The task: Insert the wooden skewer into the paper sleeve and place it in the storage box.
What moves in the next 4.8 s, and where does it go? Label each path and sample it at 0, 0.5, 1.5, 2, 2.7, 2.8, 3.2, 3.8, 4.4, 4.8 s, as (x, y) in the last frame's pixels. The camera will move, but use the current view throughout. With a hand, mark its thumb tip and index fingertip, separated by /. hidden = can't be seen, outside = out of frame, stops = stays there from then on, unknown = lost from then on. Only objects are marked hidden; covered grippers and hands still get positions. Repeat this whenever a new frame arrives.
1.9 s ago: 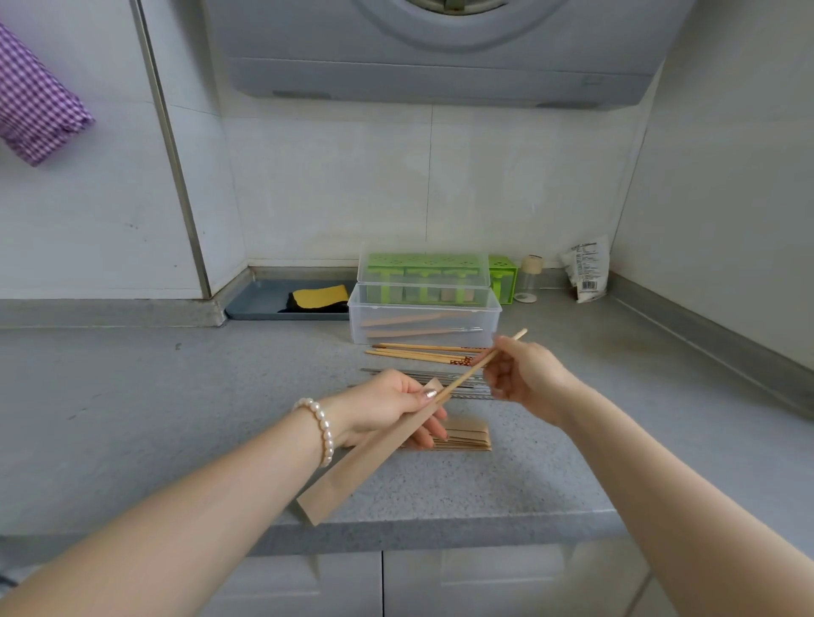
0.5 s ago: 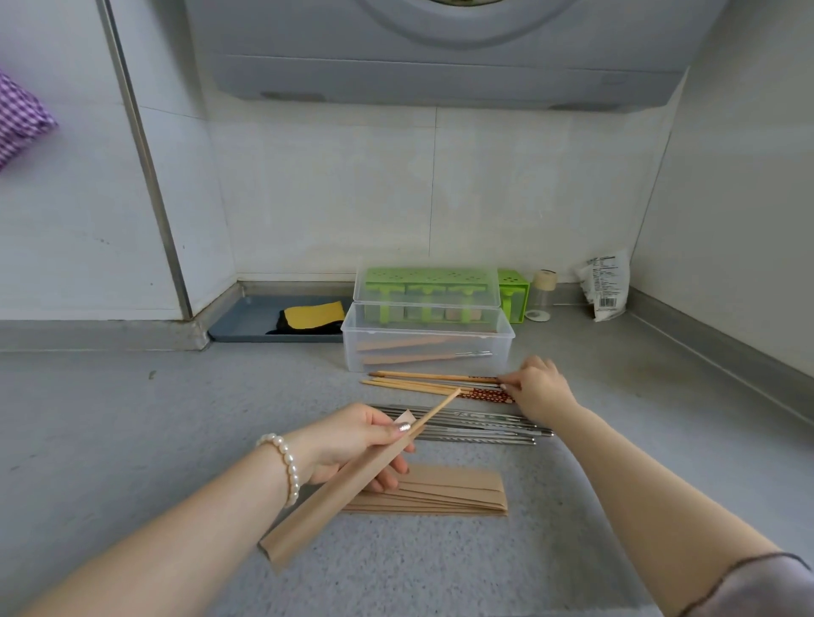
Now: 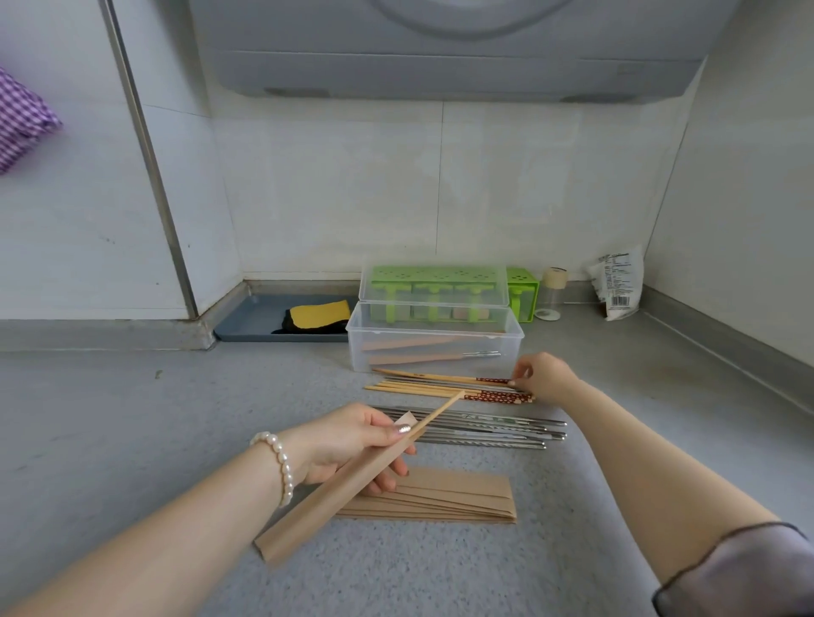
brown paper sleeve: (337, 491) (339, 490) (334, 541) (333, 558) (327, 556) (326, 559) (333, 554) (334, 546) (330, 547) (344, 515)
plain wooden skewer: (432, 416) (436, 419) (456, 450) (458, 465) (454, 461) (454, 465) (459, 465) (450, 458) (445, 459) (454, 451)
plain wooden skewer: (445, 380) (451, 390) (536, 391) (513, 413) (467, 434) (467, 435) (467, 443) (452, 448) (447, 450) (454, 445)
left hand: (403, 432)/(412, 454) (406, 431)/(415, 453) (415, 471)/(434, 470) (423, 478)/(439, 474) (412, 479)/(427, 476) (414, 479)/(429, 478) (419, 477)/(431, 479) (412, 475)/(423, 475) (410, 480)/(420, 481) (420, 460)/(427, 460)
right hand: (511, 383)/(515, 381) (509, 407)/(521, 402) (630, 302)/(624, 327) (588, 316)/(587, 339) (517, 371)/(495, 386) (520, 376)/(508, 381) (514, 390)/(513, 403) (472, 391)/(474, 414) (484, 402)/(475, 421) (491, 418)/(488, 418)

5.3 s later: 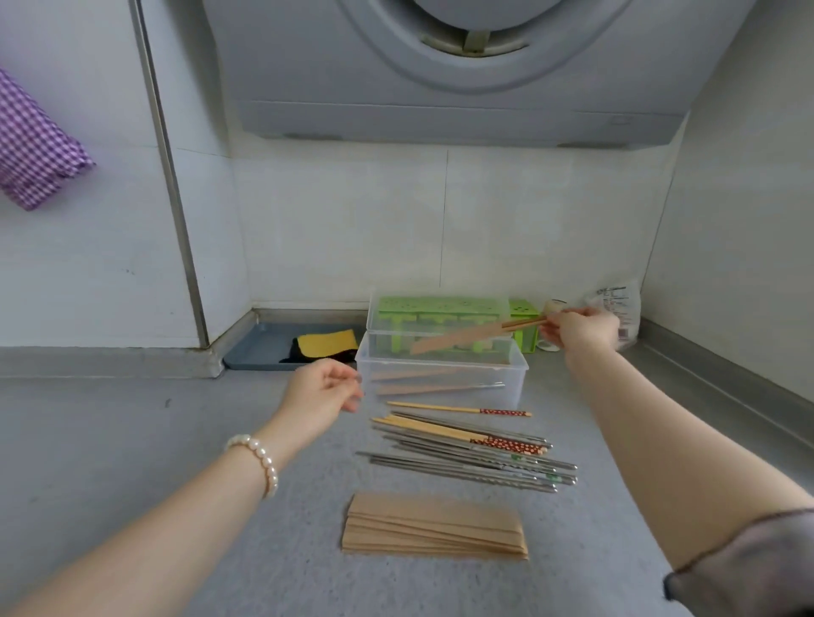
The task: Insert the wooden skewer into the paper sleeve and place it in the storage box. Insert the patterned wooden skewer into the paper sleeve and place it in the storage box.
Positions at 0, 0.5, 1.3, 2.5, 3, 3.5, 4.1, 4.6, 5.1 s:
brown paper sleeve: (460, 337) (428, 351) (422, 380) stops
plain wooden skewer: (521, 326) (469, 342) (490, 374) stops
plain wooden skewer: (521, 322) (469, 339) (490, 373) stops
brown paper sleeve: (435, 511) (435, 511) (435, 511) (443, 518) (432, 477) (436, 471) (408, 528) (417, 493) (408, 496)
left hand: (355, 380)/(360, 377) (355, 407)/(362, 400) (411, 454)/(419, 454) (427, 529)/(429, 481) (420, 490)/(420, 456) (428, 491)/(424, 448) (479, 497)/(473, 457) (445, 496)/(449, 454) (426, 509)/(429, 473)
right hand: (548, 320)/(558, 318) (487, 324)/(494, 340) (544, 425)/(546, 423) (500, 535)/(497, 513) (505, 459)/(504, 450) (502, 474)/(499, 450) (488, 461)/(489, 460) (534, 451)/(532, 452) (510, 434)/(505, 433)

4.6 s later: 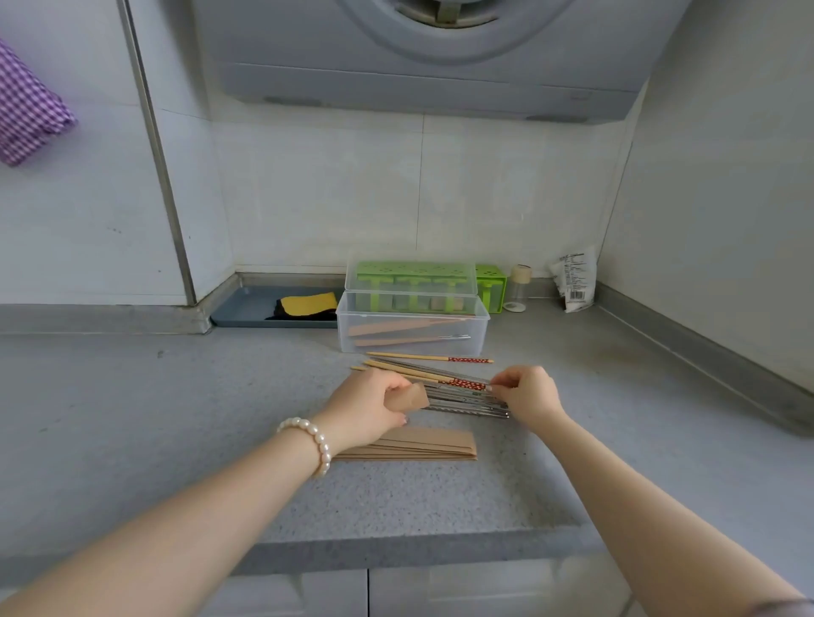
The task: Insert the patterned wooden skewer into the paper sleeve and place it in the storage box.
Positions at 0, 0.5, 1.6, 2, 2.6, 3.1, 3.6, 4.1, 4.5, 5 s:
brown paper sleeve: (388, 407) (381, 412) (361, 387) (382, 401) (371, 434) (372, 436) (354, 435) (347, 435) (341, 436) (340, 438)
red-patterned wooden skewer: (420, 379) (420, 379) (471, 371) (455, 390) (442, 404) (440, 398) (422, 401) (417, 400) (411, 397) (410, 403)
red-patterned wooden skewer: (425, 375) (425, 375) (425, 375) (425, 375) (425, 375) (425, 375) (419, 376) (419, 354) (452, 369) (464, 379)
left hand: (412, 414)/(417, 383) (397, 428)/(399, 399) (394, 395)/(391, 370) (413, 415)/(412, 391) (402, 404)/(411, 397) (406, 404)/(410, 392) (386, 407)/(390, 397) (382, 405)/(385, 397) stops
right hand: (490, 386)/(489, 386) (472, 376)/(469, 376) (563, 370)/(546, 363) (512, 378)/(514, 378) (482, 387)/(478, 388) (461, 324)/(432, 334) (462, 377)/(464, 379) (474, 362)/(472, 366) (519, 361)/(516, 353) (530, 361)/(528, 353)

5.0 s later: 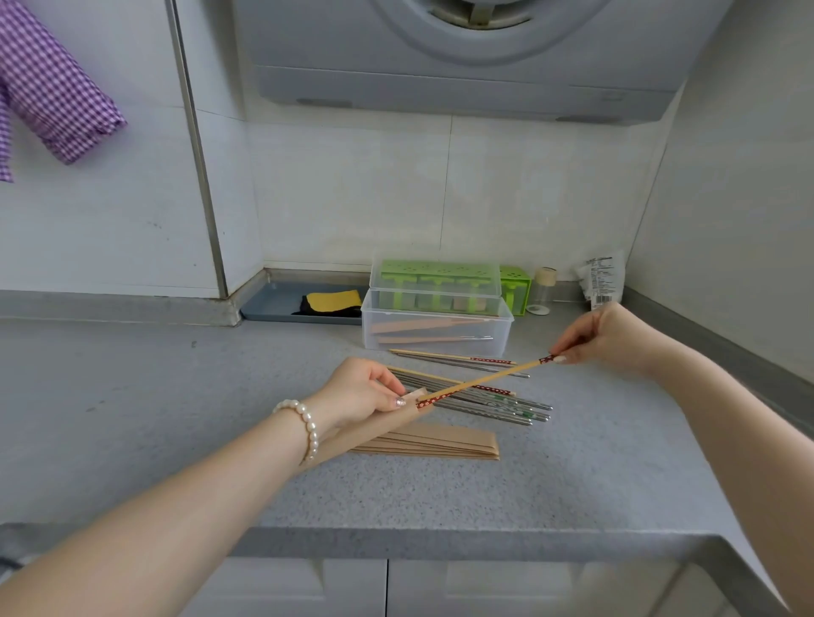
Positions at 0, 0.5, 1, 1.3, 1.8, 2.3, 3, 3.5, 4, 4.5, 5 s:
brown paper sleeve: (366, 430) (390, 428) (386, 430) (387, 430) (388, 395) (461, 284) (418, 341) stops
red-patterned wooden skewer: (434, 399) (463, 401) (457, 407) (454, 415) (451, 373) (518, 283) (475, 352) stops
red-patterned wooden skewer: (490, 378) (476, 390) (459, 401) (455, 409) (451, 367) (517, 280) (475, 348) stops
brown paper sleeve: (430, 434) (430, 434) (430, 434) (430, 434) (430, 434) (430, 434) (430, 434) (431, 434) (428, 425) (421, 389) (421, 410)
red-patterned wooden skewer: (452, 382) (452, 382) (452, 382) (452, 382) (452, 382) (452, 382) (452, 382) (447, 373) (483, 305) (501, 312) (479, 309)
left hand: (401, 400)/(407, 393) (424, 400)/(429, 395) (418, 406)/(426, 398) (423, 406)/(430, 398) (420, 367)/(425, 362) (349, 323)/(349, 313) (377, 372)/(383, 365) (435, 424)/(429, 405) (450, 438)/(451, 406) (441, 400)/(444, 378) (458, 417)/(455, 386)
right hand: (556, 364)/(555, 354) (490, 354)/(478, 358) (455, 340)/(424, 356) (437, 389)/(424, 374) (472, 357)/(462, 367) (540, 278)/(537, 280) (492, 321)/(492, 326) (493, 391)/(497, 390) (530, 352)/(523, 353) (539, 371)/(520, 356) (473, 389)/(479, 395)

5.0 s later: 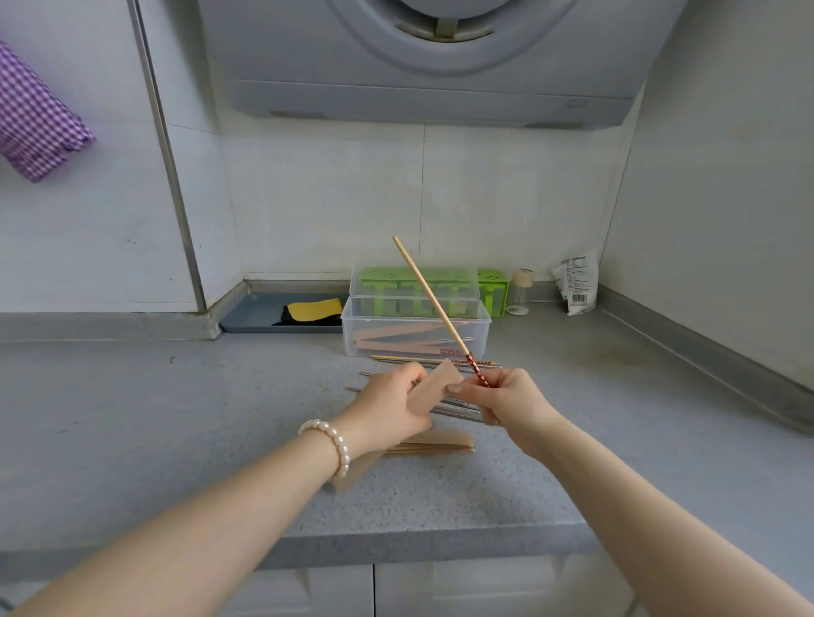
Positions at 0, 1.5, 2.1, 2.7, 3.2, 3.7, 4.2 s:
brown paper sleeve: (401, 413) (351, 450) (356, 450) (363, 448) (371, 457) (416, 394) (419, 394)
red-patterned wooden skewer: (441, 312) (476, 369) (473, 382) (467, 340) (454, 303) (429, 296) (445, 297)
left hand: (437, 419)/(433, 388) (410, 385)/(416, 402) (408, 403)/(420, 405) (400, 383)/(415, 408) (431, 397)/(426, 402) (446, 408)/(435, 377) (448, 413)/(445, 377)
right hand: (450, 390)/(456, 396) (537, 346)/(546, 352) (529, 356)/(538, 360) (530, 335)/(534, 364) (473, 368)/(471, 381) (436, 381)/(452, 389) (453, 392)/(488, 392)

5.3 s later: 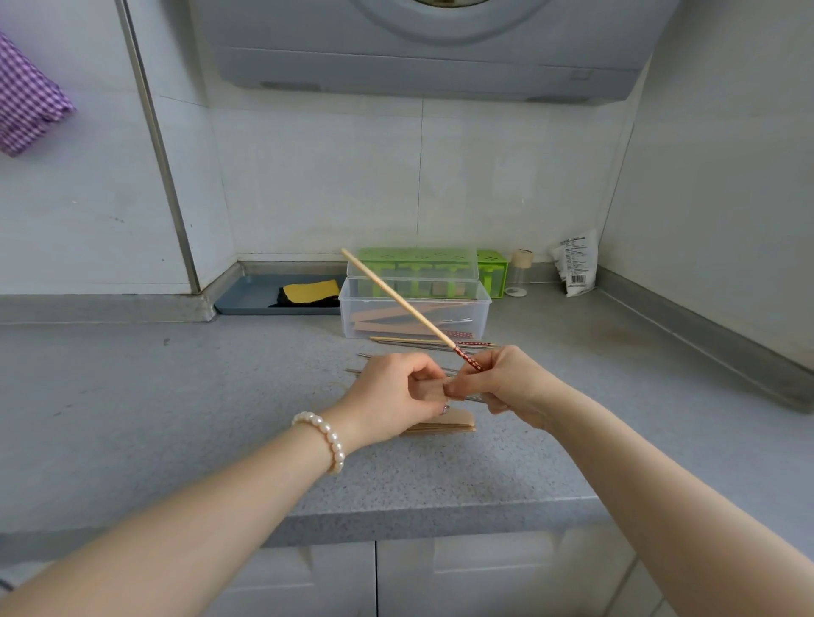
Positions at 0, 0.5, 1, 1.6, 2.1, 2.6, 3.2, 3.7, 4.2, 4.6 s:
brown paper sleeve: (429, 389) (388, 374) (396, 381) (387, 408) (378, 407) (369, 400) (374, 390) (364, 398) (353, 409) (355, 408)
red-patterned wooden skewer: (415, 313) (483, 368) (470, 372) (455, 381) (441, 374) (428, 368) (428, 362) (422, 366) (424, 367) (422, 373)
red-patterned wooden skewer: (429, 341) (429, 341) (429, 341) (429, 341) (429, 341) (429, 341) (432, 321) (429, 297) (469, 292) (486, 340)
left hand: (449, 404)/(450, 382) (406, 385)/(404, 360) (416, 396)/(415, 368) (420, 384)/(423, 376) (420, 378)/(420, 367) (401, 374)/(403, 368) (402, 367)/(405, 361) (396, 373)/(400, 365) stops
right hand: (444, 397)/(460, 392) (536, 349)/(547, 366) (525, 352)/(538, 368) (496, 359)/(508, 363) (452, 319)/(426, 316) (520, 324)/(511, 309) (480, 338)/(479, 341) (482, 327)/(480, 334) (554, 302)/(559, 315) (555, 311)/(563, 320)

